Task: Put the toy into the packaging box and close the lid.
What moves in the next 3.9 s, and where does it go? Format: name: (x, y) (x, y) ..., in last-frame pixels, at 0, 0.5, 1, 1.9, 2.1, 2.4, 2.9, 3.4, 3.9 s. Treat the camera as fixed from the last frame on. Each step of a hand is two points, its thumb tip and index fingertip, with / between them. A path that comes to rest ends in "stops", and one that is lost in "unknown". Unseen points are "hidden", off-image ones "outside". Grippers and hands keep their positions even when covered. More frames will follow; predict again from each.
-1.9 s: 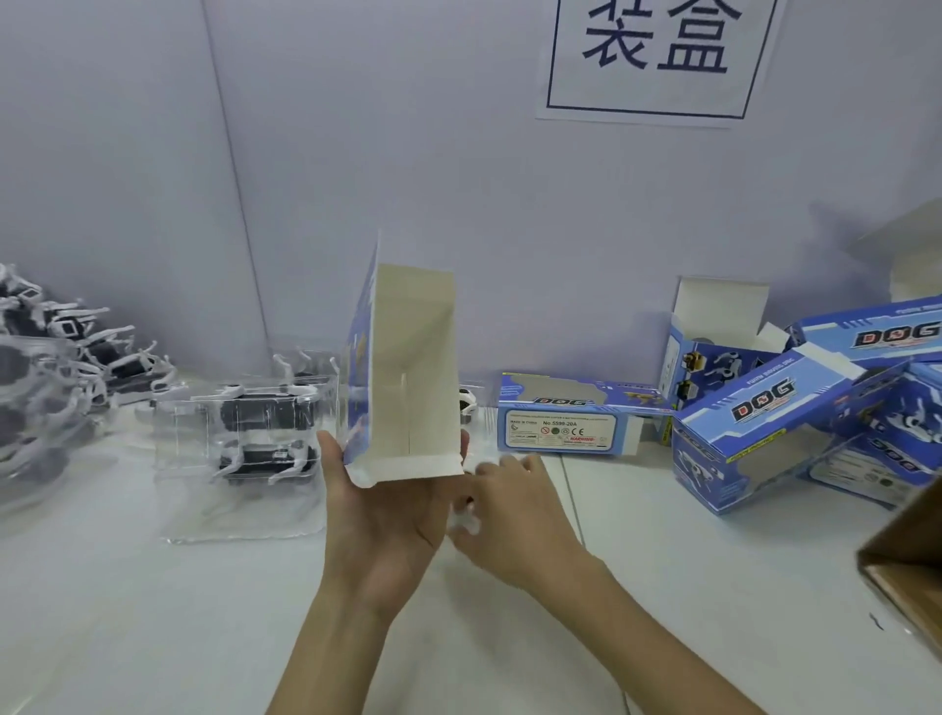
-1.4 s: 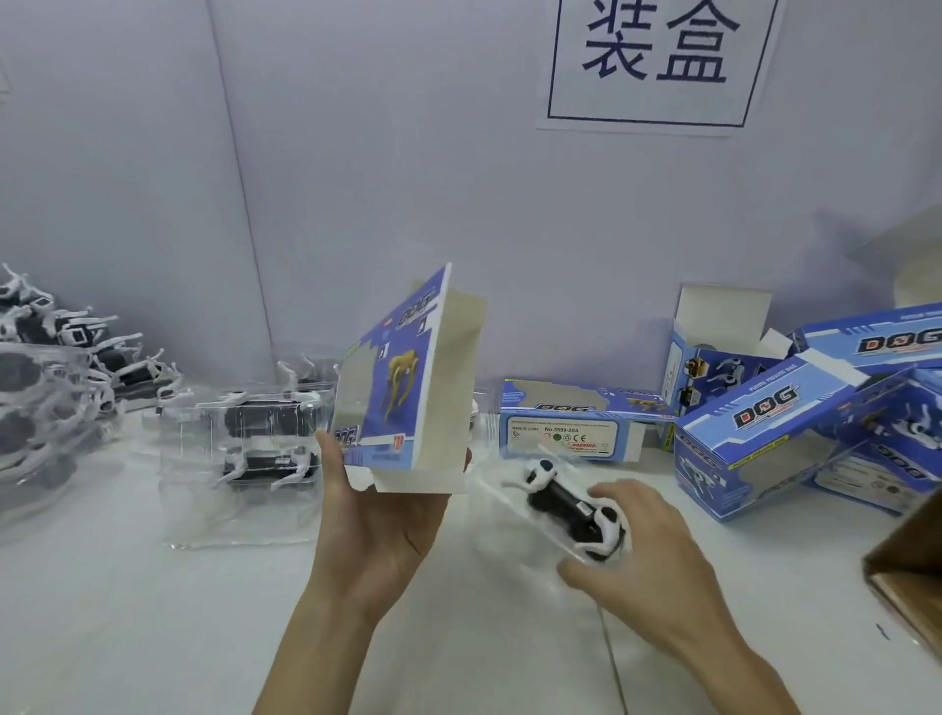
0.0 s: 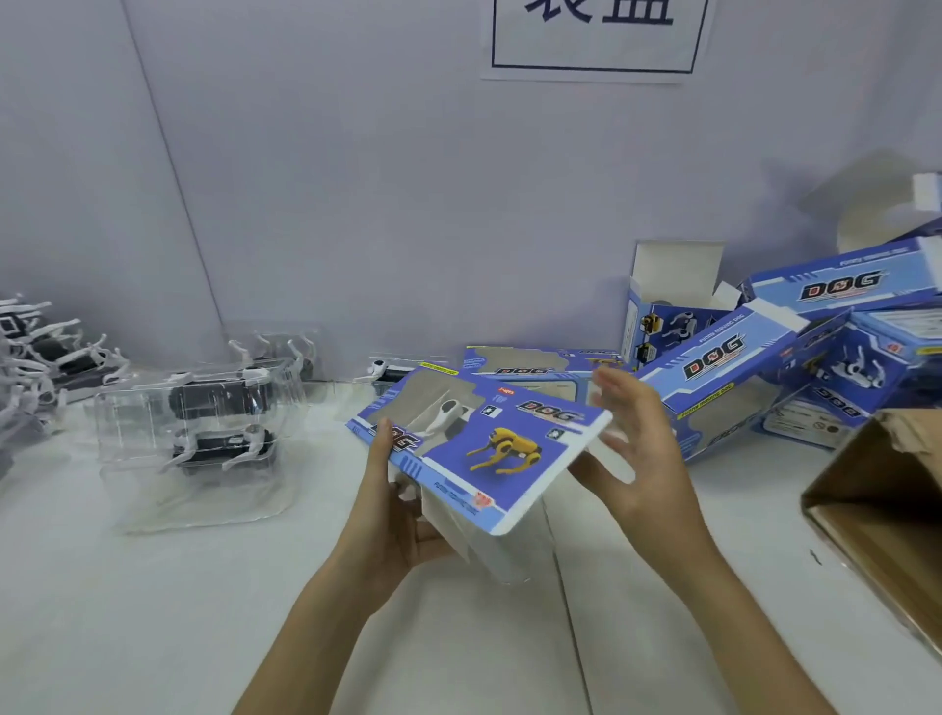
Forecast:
blue DOG packaging box: (474, 442) (556, 436) (572, 434) (529, 529) (530, 531) (541, 534) (550, 533) (542, 529) (551, 518)
toy robot dog in clear tray: (449, 427) (550, 445) (566, 454) (521, 448) (524, 443) (540, 441) (547, 460) hidden hidden
left hand: (396, 420)/(457, 453) (464, 462)/(489, 503) (482, 469)/(485, 410) (480, 460)/(490, 455) (491, 459)/(487, 468) (499, 443)/(512, 452) (492, 452)/(511, 465) (487, 441)/(485, 440) (515, 453)/(481, 402)
right hand: (549, 446)/(582, 379) (614, 407)/(621, 403) (631, 417)/(651, 421) (588, 440)/(591, 372) (582, 442)/(563, 382) (610, 410)/(567, 406) (619, 430)/(610, 436) (589, 429)/(543, 417) (570, 441)/(537, 413)

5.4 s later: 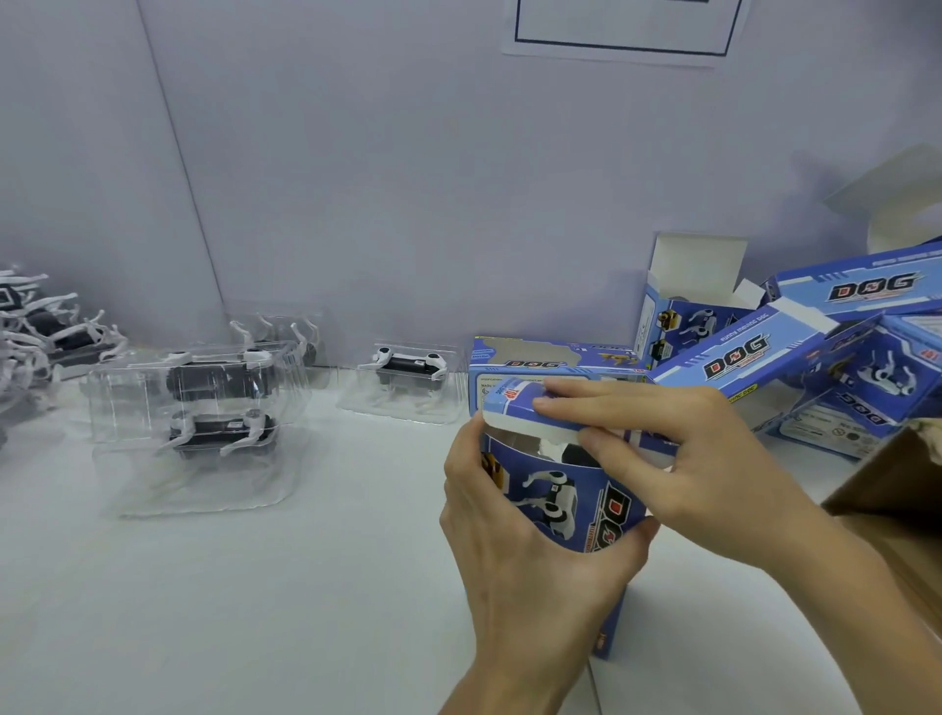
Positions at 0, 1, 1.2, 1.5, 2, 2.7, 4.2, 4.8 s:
blue DOG packaging box: (567, 509) (563, 531) (565, 533) (568, 535) (559, 528) (550, 533) (570, 520) (570, 524)
left hand: (668, 535)/(507, 403) (499, 449)/(509, 418) (500, 448)/(507, 419) (496, 449)/(503, 417) (502, 415)/(525, 405) (507, 428)/(509, 405) (511, 432)/(520, 412) (533, 450)/(533, 447)
right hand: (584, 433)/(543, 395) (534, 408)/(539, 416) (534, 402)/(536, 411) (531, 407)/(534, 407) (529, 404)/(539, 411) (514, 408)/(527, 416) (652, 445)/(623, 437) (640, 440)/(622, 423)

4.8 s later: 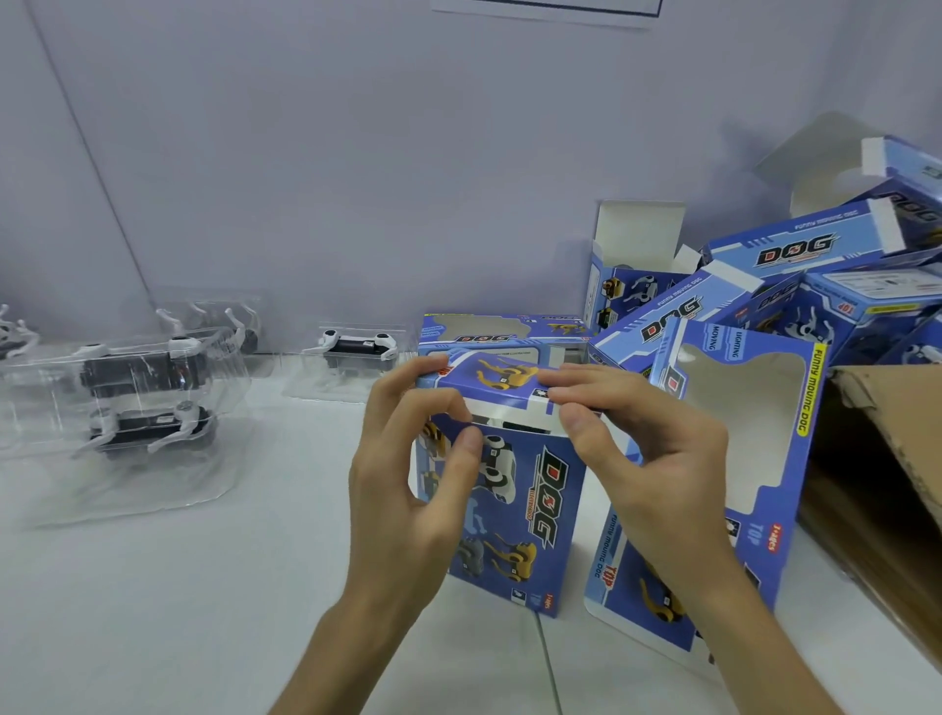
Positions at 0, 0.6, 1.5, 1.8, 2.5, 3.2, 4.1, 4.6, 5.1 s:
blue DOG packaging box: (508, 489) (516, 489) (513, 492) (524, 478) (504, 461) (457, 479) (453, 459) (444, 467) (464, 469)
left hand: (470, 419)/(469, 416) (526, 445)/(528, 420) (493, 427)/(451, 372) (630, 532)/(450, 368) (604, 491)/(434, 367) (435, 420)/(395, 359) (389, 393)/(396, 377) (389, 387)/(390, 389) (417, 394)/(426, 359)
right hand: (572, 400)/(556, 386) (576, 412)/(544, 389) (553, 414)/(570, 433) (431, 379)/(420, 355) (439, 371)/(397, 357) (410, 397)/(362, 350) (491, 401)/(468, 370) (485, 397)/(467, 376) (525, 414)/(501, 391)

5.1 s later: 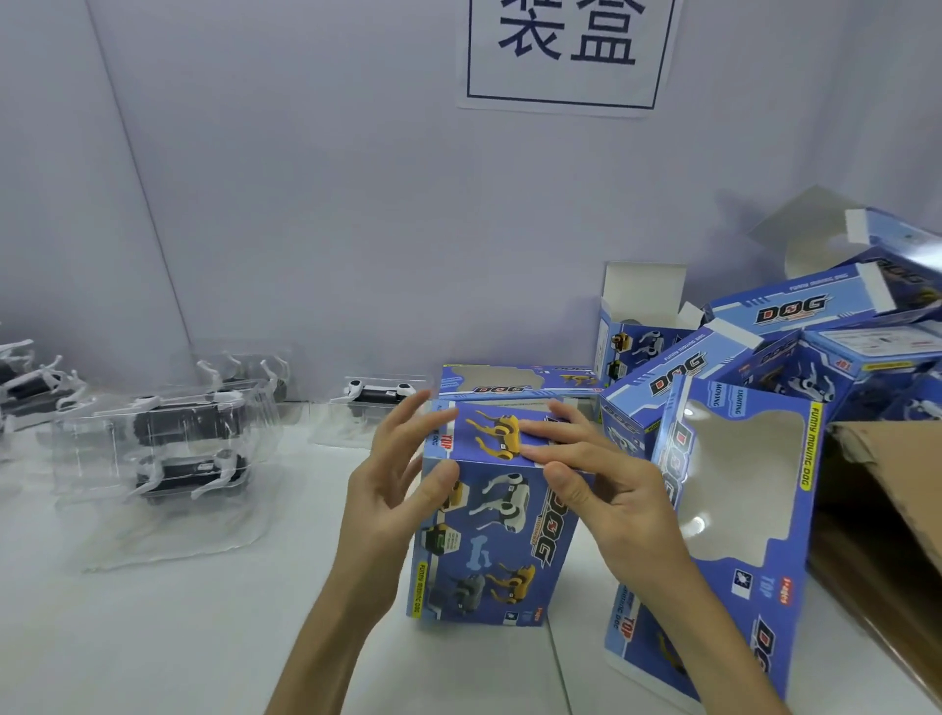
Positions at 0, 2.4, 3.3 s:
blue DOG packaging box: (726, 531) (535, 451) (537, 457)
left hand: (452, 450)/(459, 418) (439, 455)/(479, 461) (450, 472)/(449, 491)
right hand: (546, 468)/(525, 447) (604, 451)/(606, 440) (623, 456)/(600, 449)

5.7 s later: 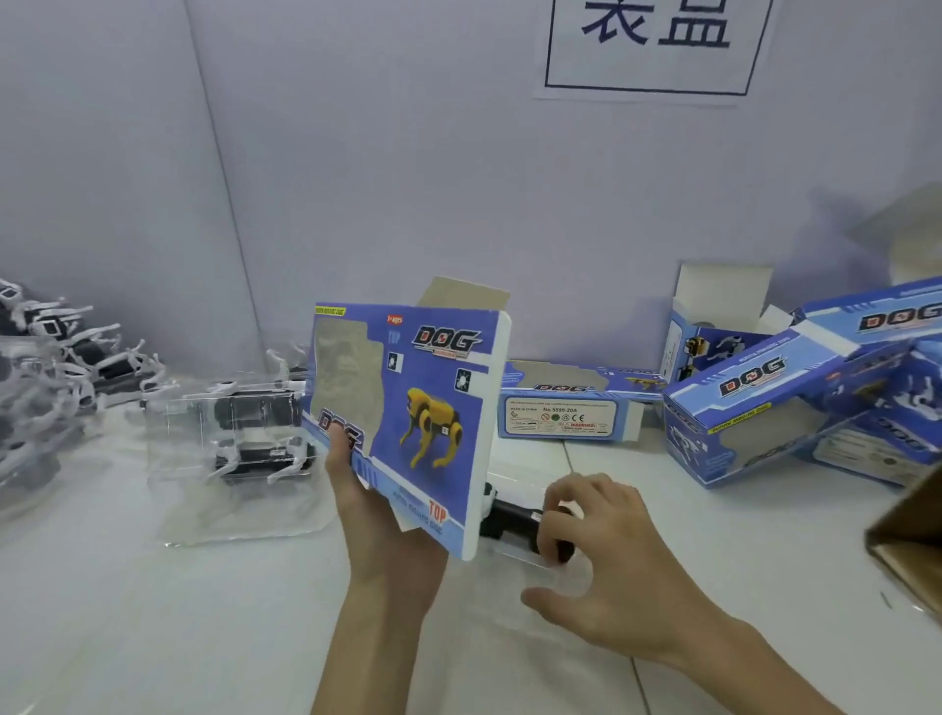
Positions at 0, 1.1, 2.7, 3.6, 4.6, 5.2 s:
blue DOG packaging box: (405, 413) (467, 400) (617, 410) (637, 504) (641, 519) (616, 513)
toy robot dog in clear tray: (523, 531) (674, 432) (738, 411) (640, 437) (640, 439) (621, 439)
left hand: (335, 425)/(377, 404) (416, 432)/(459, 448) (544, 460)/(542, 451) (608, 492)/(554, 412) (614, 479)/(594, 453) (631, 487)/(603, 477)
right hand: (521, 595)/(546, 559) (639, 503)/(673, 518) (663, 471)/(670, 471) (754, 267)/(743, 317) (644, 355)/(663, 371) (615, 409)/(654, 383)

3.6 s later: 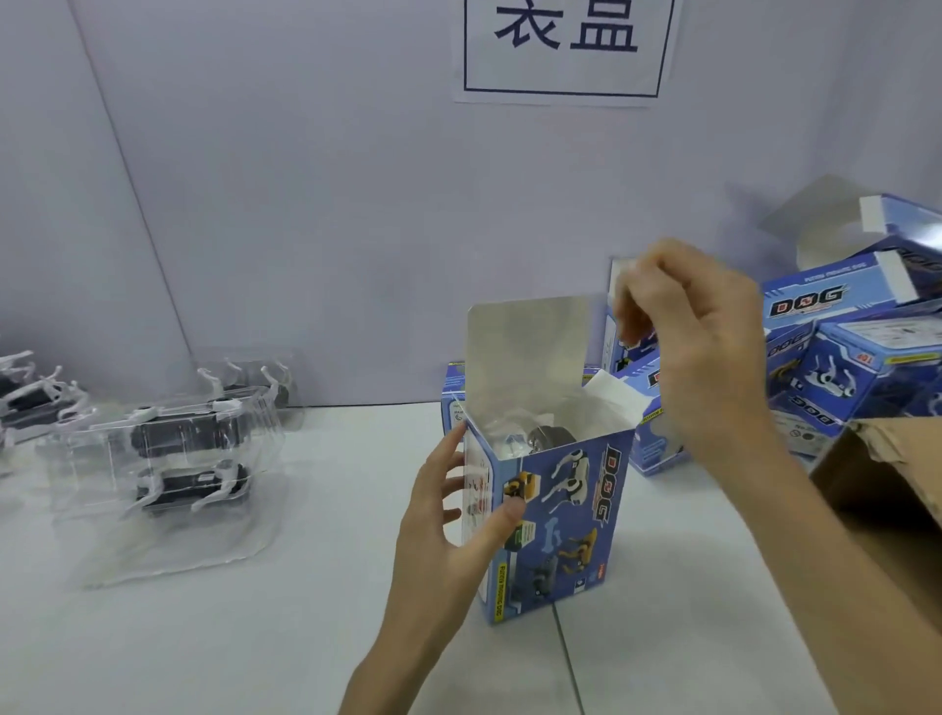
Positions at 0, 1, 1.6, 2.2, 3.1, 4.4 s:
blue DOG packaging box: (548, 501) (551, 516) (533, 511) (524, 500) (573, 537) hidden
toy robot dog in clear tray: (533, 438) (528, 439) (522, 440) (520, 443) (555, 474) hidden
left hand: (519, 492)/(467, 417) (525, 479)/(506, 455) (537, 486)/(513, 478) (543, 483)/(518, 480) (540, 509)/(533, 505) unknown
right hand: (627, 268)/(618, 315) (552, 355)/(570, 369) (536, 408)/(571, 380) (562, 412)/(566, 392) (628, 441)/(590, 401) unknown

